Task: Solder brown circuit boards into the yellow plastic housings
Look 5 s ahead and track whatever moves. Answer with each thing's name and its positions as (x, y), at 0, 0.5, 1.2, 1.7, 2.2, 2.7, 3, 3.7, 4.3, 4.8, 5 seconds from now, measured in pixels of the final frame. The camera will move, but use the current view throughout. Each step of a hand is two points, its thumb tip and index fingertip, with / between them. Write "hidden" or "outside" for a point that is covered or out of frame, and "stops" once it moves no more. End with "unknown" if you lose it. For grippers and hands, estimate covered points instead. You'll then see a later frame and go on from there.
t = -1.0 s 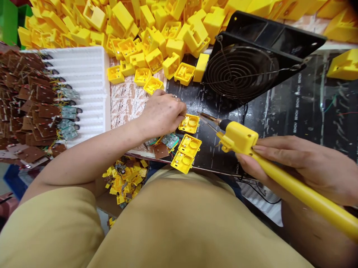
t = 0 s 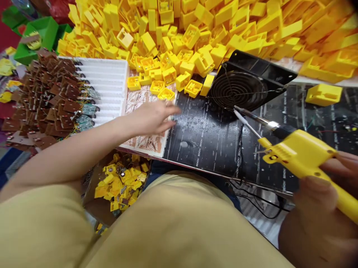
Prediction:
yellow soldering gun: hidden hidden (207, 134) (229, 140) (225, 142) (210, 141) (218, 139) (209, 114) (190, 115) (217, 123) (225, 127)
yellow plastic housing: (182, 80) (176, 101) (168, 129) (171, 137) (162, 132) (179, 146) (177, 144) stops
yellow plastic housing: (194, 88) (194, 88) (194, 88) (194, 88) (194, 88) (193, 148) stops
yellow plastic housing: (208, 84) (186, 108) (197, 146) (211, 149) (211, 151) (210, 154) (209, 155) (213, 154) stops
yellow plastic housing: (166, 95) (166, 95) (166, 95) (166, 95) (166, 95) (166, 95) (152, 112) (189, 124) (185, 124) (198, 130) (198, 130)
yellow plastic housing: (169, 75) (169, 75) (169, 75) (169, 75) (169, 75) (169, 75) (169, 75) (203, 127) (210, 129) (216, 131) (216, 131)
yellow plastic housing: (157, 87) (157, 87) (157, 87) (157, 87) (157, 87) (157, 87) (157, 87) (157, 87) (147, 109) (179, 122) (179, 122)
left hand: (190, 122)/(206, 96) (186, 115)/(193, 98) (168, 154)/(176, 134) (171, 142)/(184, 130) (166, 139)/(174, 128) (172, 150)/(190, 134) (155, 121)/(154, 108) (181, 117)/(194, 115) (149, 116)/(148, 102) (106, 89)/(102, 86) (105, 85)/(101, 78)

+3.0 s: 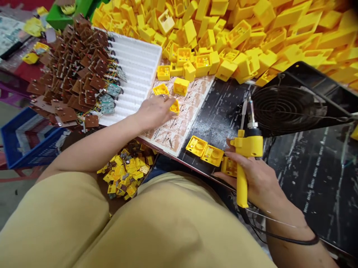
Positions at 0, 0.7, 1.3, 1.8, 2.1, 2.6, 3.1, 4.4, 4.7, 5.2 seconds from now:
yellow soldering gun: (246, 153) (245, 124) (222, 120) (256, 136) (264, 143) (263, 134) (254, 143) (275, 184) (246, 181) (253, 180)
yellow plastic housing: (175, 106) (210, 129) (209, 128) (221, 137) stops
yellow plastic housing: (181, 86) (227, 135) (234, 139) (240, 143) stops
yellow plastic housing: (161, 90) (161, 90) (170, 103) (204, 125) stops
wired brown circuit board: hidden hidden hidden hidden (129, 60) (212, 138) (206, 139) hidden hidden hidden
left hand: (177, 117)/(178, 103) (207, 119)/(219, 120) (171, 110)/(173, 95) (134, 72)/(130, 67) (137, 67)/(134, 57) (207, 128)/(206, 139) (211, 126)/(219, 129) (189, 138)/(188, 139) stops
right hand: (215, 170)/(223, 154) (226, 140)/(225, 124) (208, 133)/(207, 120) (229, 151)/(233, 136) (231, 153)/(236, 138) (216, 146)/(220, 139) (208, 150)/(225, 146) (259, 185)/(271, 166) (235, 184)/(236, 185) (257, 187)/(253, 191)

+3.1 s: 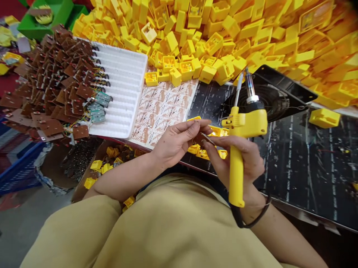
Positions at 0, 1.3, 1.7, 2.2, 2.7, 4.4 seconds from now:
yellow soldering gun: (243, 134) (264, 169) (241, 171) (247, 168) (248, 168) hidden
left hand: (204, 124)/(211, 126) (184, 138)/(183, 139) (182, 138)/(183, 139) (183, 137)/(184, 140) (187, 136)/(186, 137) (188, 141)/(192, 133)
right hand: (204, 146)/(219, 141) (252, 172)/(259, 154) (232, 174)/(233, 176) (251, 174)/(248, 179) (247, 173)/(247, 160) unknown

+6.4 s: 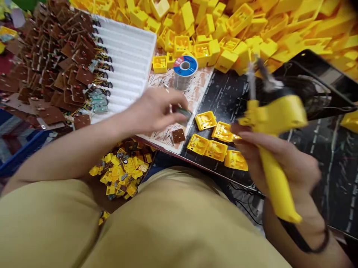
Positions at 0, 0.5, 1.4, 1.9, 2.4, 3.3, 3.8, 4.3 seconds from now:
yellow soldering gun: (271, 130) (251, 123) (281, 105) (246, 116) (304, 162) (261, 166) (266, 161) hidden
yellow plastic housing: (223, 132) (223, 132) (223, 132) (221, 132) (214, 132) stops
yellow plastic housing: (205, 120) (205, 120) (205, 120) (205, 120) (205, 120) (205, 120) (205, 120) (210, 125)
small green circuit board: (183, 113) (215, 133) (182, 130) hidden hidden hidden hidden hidden
left hand: (183, 116)/(182, 112) (206, 133)/(217, 108) (203, 120)/(201, 119) (192, 119)/(192, 121) (198, 121)/(196, 123) (195, 127)/(194, 129) (196, 127)/(193, 127) (198, 121)/(197, 122)
right hand: (223, 148)/(229, 135) (215, 139)/(231, 123) (220, 136)/(236, 112) (215, 137)/(221, 120) (294, 166)/(318, 142) (246, 169)/(257, 170) (259, 170)/(273, 170) unknown

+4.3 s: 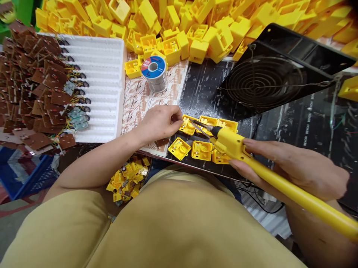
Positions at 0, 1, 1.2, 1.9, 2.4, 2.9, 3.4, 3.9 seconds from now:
yellow soldering gun: hidden hidden (285, 148) (253, 143) (243, 128) (246, 136) (253, 144) hidden
yellow plastic housing: (202, 150) (202, 150) (202, 150) (202, 150) (208, 149) (190, 150) stops
yellow plastic housing: (222, 156) (222, 156) (222, 156) (222, 156) (226, 150) (210, 152) stops
yellow plastic housing: (188, 125) (188, 124) (188, 124) (187, 123) (180, 126) (174, 129) stops
wired brown and green circuit board: hidden hidden hidden hidden (77, 122) (77, 125) (77, 129) (118, 108)
left hand: (177, 122)/(178, 123) (177, 116)/(178, 117) (177, 116)/(178, 118) (178, 116)/(177, 117) (206, 162)/(221, 128) (124, 128)/(123, 114) (85, 127)/(81, 124) (112, 96)/(111, 93)

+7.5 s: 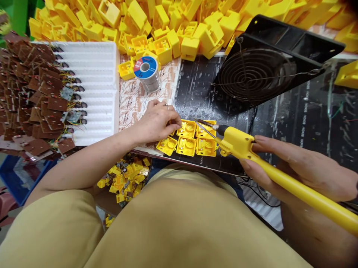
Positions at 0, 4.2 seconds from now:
left hand: (176, 126)/(176, 129) (172, 142)/(170, 146)

